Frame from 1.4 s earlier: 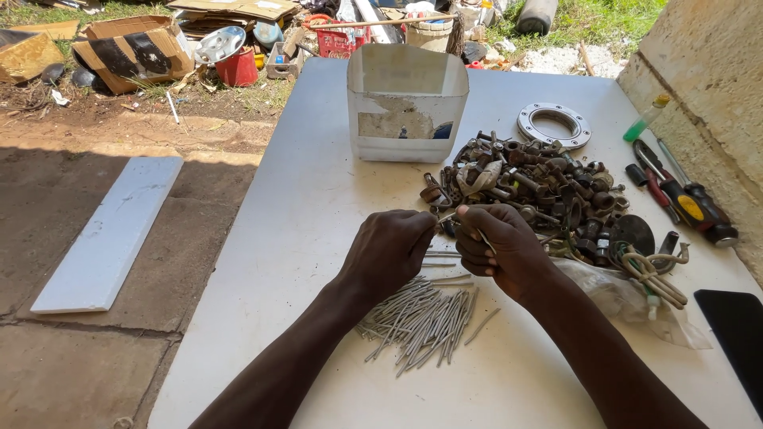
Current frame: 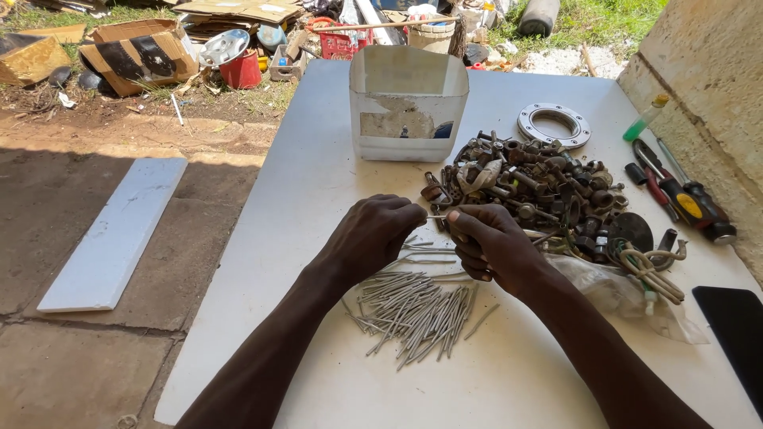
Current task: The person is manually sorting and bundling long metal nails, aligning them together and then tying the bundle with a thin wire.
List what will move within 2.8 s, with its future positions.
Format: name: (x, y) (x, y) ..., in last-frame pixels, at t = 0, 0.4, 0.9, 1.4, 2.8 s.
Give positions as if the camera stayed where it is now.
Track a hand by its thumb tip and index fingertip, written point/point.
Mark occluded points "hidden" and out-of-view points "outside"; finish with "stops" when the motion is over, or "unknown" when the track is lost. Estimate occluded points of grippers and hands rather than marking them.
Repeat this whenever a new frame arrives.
thin metal wire: (451, 219) (459, 212) (458, 252) (452, 222) (466, 212)
left hand: (419, 219)/(420, 228) (443, 227)/(452, 234) (433, 248)/(429, 259) (429, 230)/(428, 235) (403, 234)/(404, 243)
right hand: (450, 213)/(460, 243) (464, 196)/(456, 229) (462, 254)/(484, 275) (430, 239)/(434, 240) (456, 213)/(476, 234)

